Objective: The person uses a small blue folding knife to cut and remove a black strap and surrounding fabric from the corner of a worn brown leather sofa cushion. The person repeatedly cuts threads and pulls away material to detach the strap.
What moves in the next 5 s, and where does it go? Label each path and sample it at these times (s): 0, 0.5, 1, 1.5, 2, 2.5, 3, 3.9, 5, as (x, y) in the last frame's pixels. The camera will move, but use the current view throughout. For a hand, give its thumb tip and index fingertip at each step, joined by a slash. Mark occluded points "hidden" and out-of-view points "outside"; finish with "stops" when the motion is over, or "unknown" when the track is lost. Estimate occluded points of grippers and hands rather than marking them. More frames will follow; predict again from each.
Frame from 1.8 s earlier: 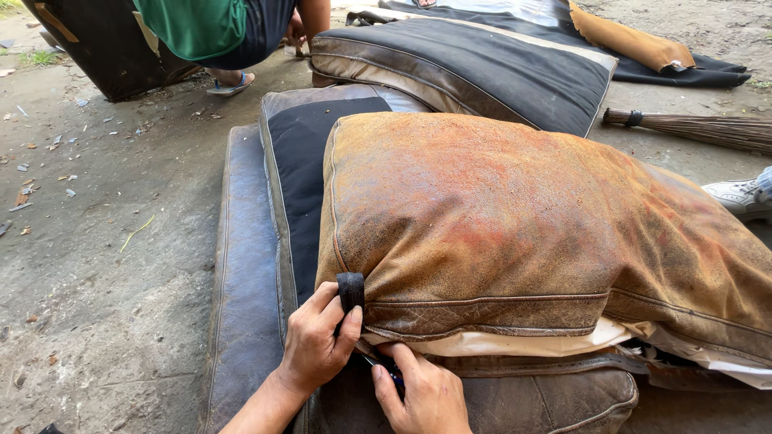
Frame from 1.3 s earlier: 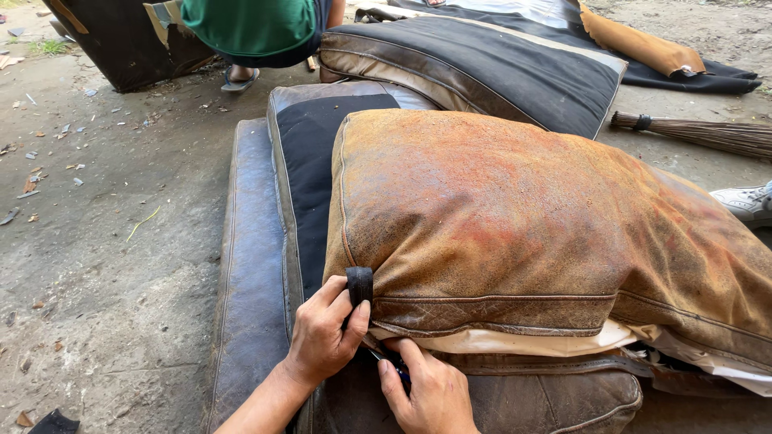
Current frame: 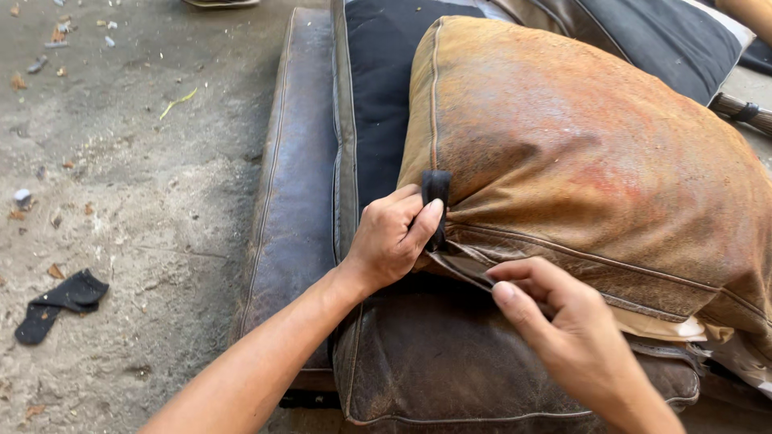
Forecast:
blue-handled thread snips: (492, 285) (484, 257) (518, 274) (516, 285) (509, 288) stops
long black strap: (435, 193) (477, 189) (502, 191) (509, 196) (511, 202) stops
left hand: (437, 202)/(426, 219) (476, 202)/(459, 222) (500, 210)/(490, 218) (505, 219)/(499, 219) (507, 228)/(484, 225) stops
right hand: (495, 292)/(491, 278) (487, 267)/(500, 260) (512, 280)/(523, 250) (505, 293)/(521, 261) (507, 299)/(513, 269) (504, 300)/(514, 268) stops

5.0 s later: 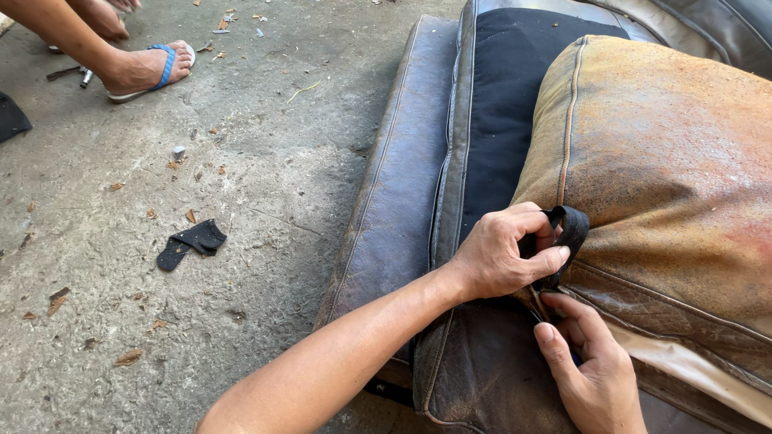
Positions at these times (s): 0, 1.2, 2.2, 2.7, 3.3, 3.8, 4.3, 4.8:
long black strap: (573, 228) (570, 226) (564, 224) (565, 225) (567, 227) (566, 228) (564, 228) (561, 216)
left hand: (565, 253)/(537, 249) (560, 252)/(533, 249) (555, 249)/(530, 247) (557, 249)/(532, 247) (560, 251)/(536, 247) (557, 251)/(534, 247) (556, 251)/(536, 246) (555, 238)/(533, 233)

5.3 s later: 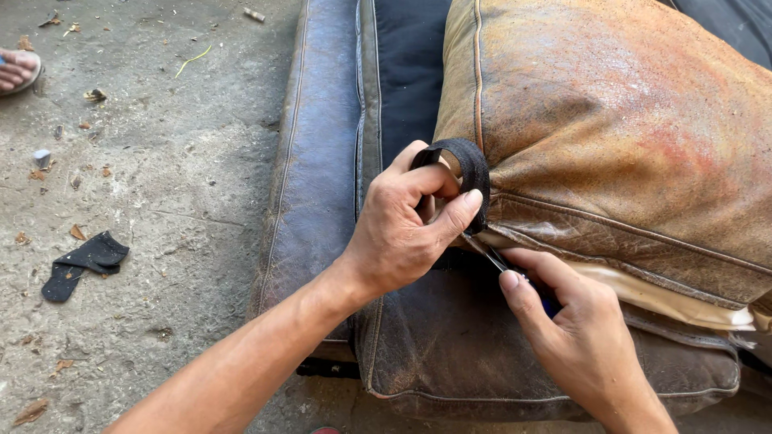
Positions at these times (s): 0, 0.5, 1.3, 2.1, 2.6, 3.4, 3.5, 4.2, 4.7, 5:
blue-handled thread snips: (507, 268) (493, 270) (504, 278) (512, 271) (508, 259) (496, 259) (495, 259) (486, 249) (483, 242) (479, 242)
long black strap: (470, 163) (508, 191) (466, 236) (449, 151) (438, 147) (429, 142) (430, 143) (406, 135) stops
left hand: (478, 197)/(453, 206) (503, 225)/(499, 210) (456, 285)/(417, 272) (522, 215)/(498, 221) (513, 195)/(487, 217) (505, 183)/(471, 211) (506, 183)/(472, 213) (474, 155)/(462, 198) stops
right hand: (508, 279)/(510, 254) (485, 275)/(486, 249) (506, 293)/(501, 264) (508, 276)/(510, 261) (501, 260)/(503, 253) (495, 262)/(490, 263) (494, 262)/(491, 264) (497, 255)/(493, 257) (489, 245)/(487, 249) (487, 247)/(488, 256)

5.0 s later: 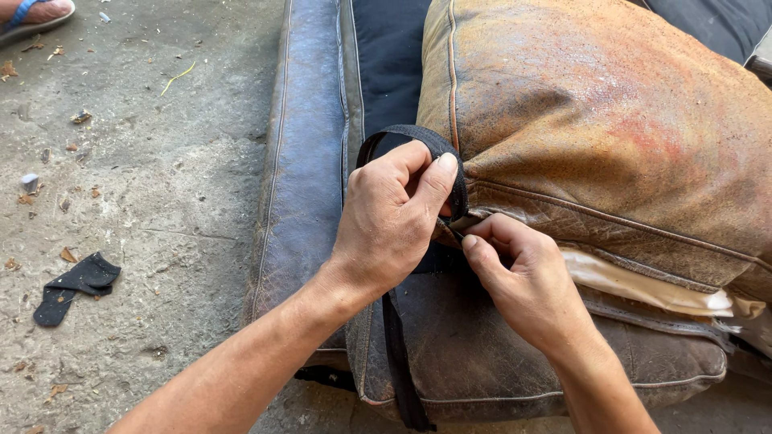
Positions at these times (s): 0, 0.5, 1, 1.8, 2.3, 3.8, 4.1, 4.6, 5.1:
blue-handled thread snips: (461, 237) (460, 232) (465, 232) (552, 235) (523, 254) (534, 235) (497, 210) stops
long black strap: (376, 137) (377, 138) (376, 145) (427, 304) (433, 327) (528, 361) stops
worn tan leather cushion: (596, 137) (596, 137) (596, 137) (605, 134) (599, 146) (598, 147) (599, 145) (594, 148) (589, 154)
left hand: (449, 154)/(437, 194) (448, 154)/(436, 194) (434, 165)/(445, 192) (477, 317)/(472, 305) (472, 339)/(493, 298) (485, 205)/(477, 203) (485, 205)/(477, 202) stops
right hand: (468, 242)/(470, 251) (467, 235)/(473, 245) (470, 235)/(475, 248) (532, 239)/(540, 227) (490, 257)/(505, 250) (525, 248)/(546, 218) (542, 239)/(518, 205) (521, 236)/(521, 209) (526, 235)/(517, 214)

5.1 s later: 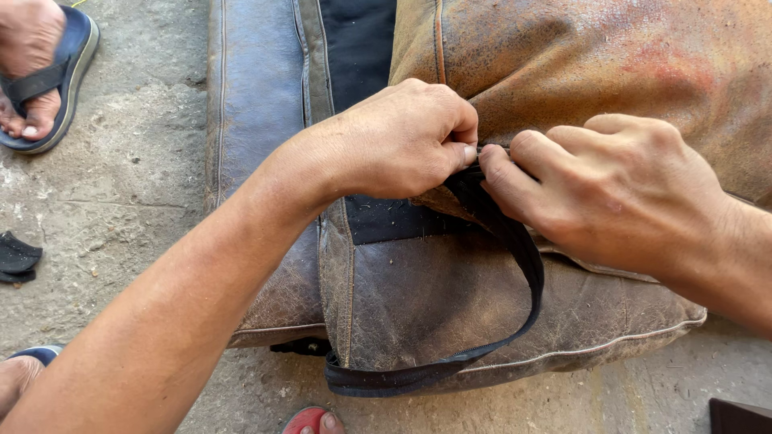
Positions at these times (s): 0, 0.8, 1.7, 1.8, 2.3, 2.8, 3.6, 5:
blue-handled thread snips: (481, 157) (496, 205) (478, 284) (469, 284) (426, 297) (461, 303) (460, 212) (486, 218)
long black strap: (527, 325) (518, 325) (497, 376) (487, 370) (444, 350) (467, 352) (428, 353) (410, 352)
left hand: (466, 152)/(460, 156) (470, 145)/(457, 150) (498, 143)/(490, 143) (509, 132)/(483, 131) (504, 126)/(475, 131) (461, 209)/(405, 233) (439, 225)/(410, 244) (429, 223)/(414, 255)
right hand: (520, 185)/(510, 163) (483, 224)/(518, 186) (469, 298)/(492, 278) (449, 287)/(482, 281) (426, 310)/(444, 287) (451, 310)/(479, 295) (459, 219)/(463, 208) (451, 212)/(488, 180)

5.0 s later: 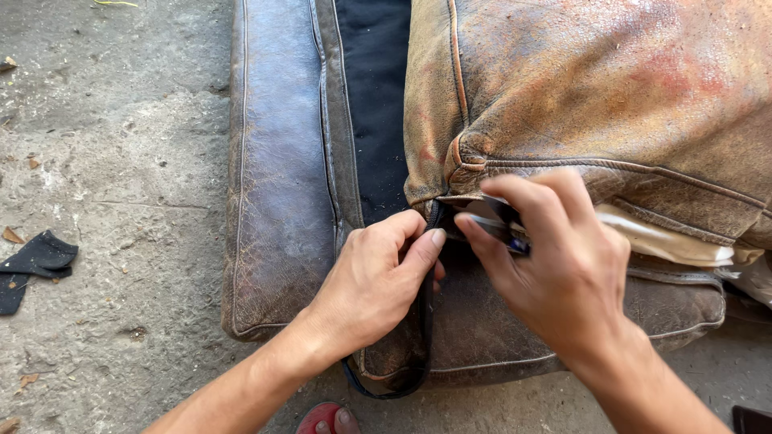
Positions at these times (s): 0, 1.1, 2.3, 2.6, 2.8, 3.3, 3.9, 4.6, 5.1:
blue-handled thread snips: (497, 227) (424, 99) (471, 160) (485, 177) (473, 178) (476, 174) (475, 174) (470, 151) (503, 113)
long black strap: (422, 356) (425, 180) (373, 270) (369, 272) (368, 274) (367, 277) (365, 275) (350, 277) (345, 291)
worn tan leather cushion: (591, 111) (618, 99) (613, 97) (601, 105) (596, 106) (589, 106) (589, 107) (594, 100) (593, 111)
left hand: (441, 230)/(426, 261) (423, 196)/(411, 210) (435, 186)/(470, 126) (431, 187)/(472, 130) (434, 187)/(474, 127) (433, 190)/(472, 127) (431, 188)/(472, 126) (428, 172)/(436, 124) (427, 167)/(422, 157)
right hand: (463, 220)/(499, 191) (418, 104)/(447, 108) (531, 69)/(518, 98) (468, 182)/(487, 171) (456, 176)/(474, 169) (459, 170)/(478, 165) (454, 170)/(477, 166) (472, 154)/(471, 168) (465, 128)/(459, 109)

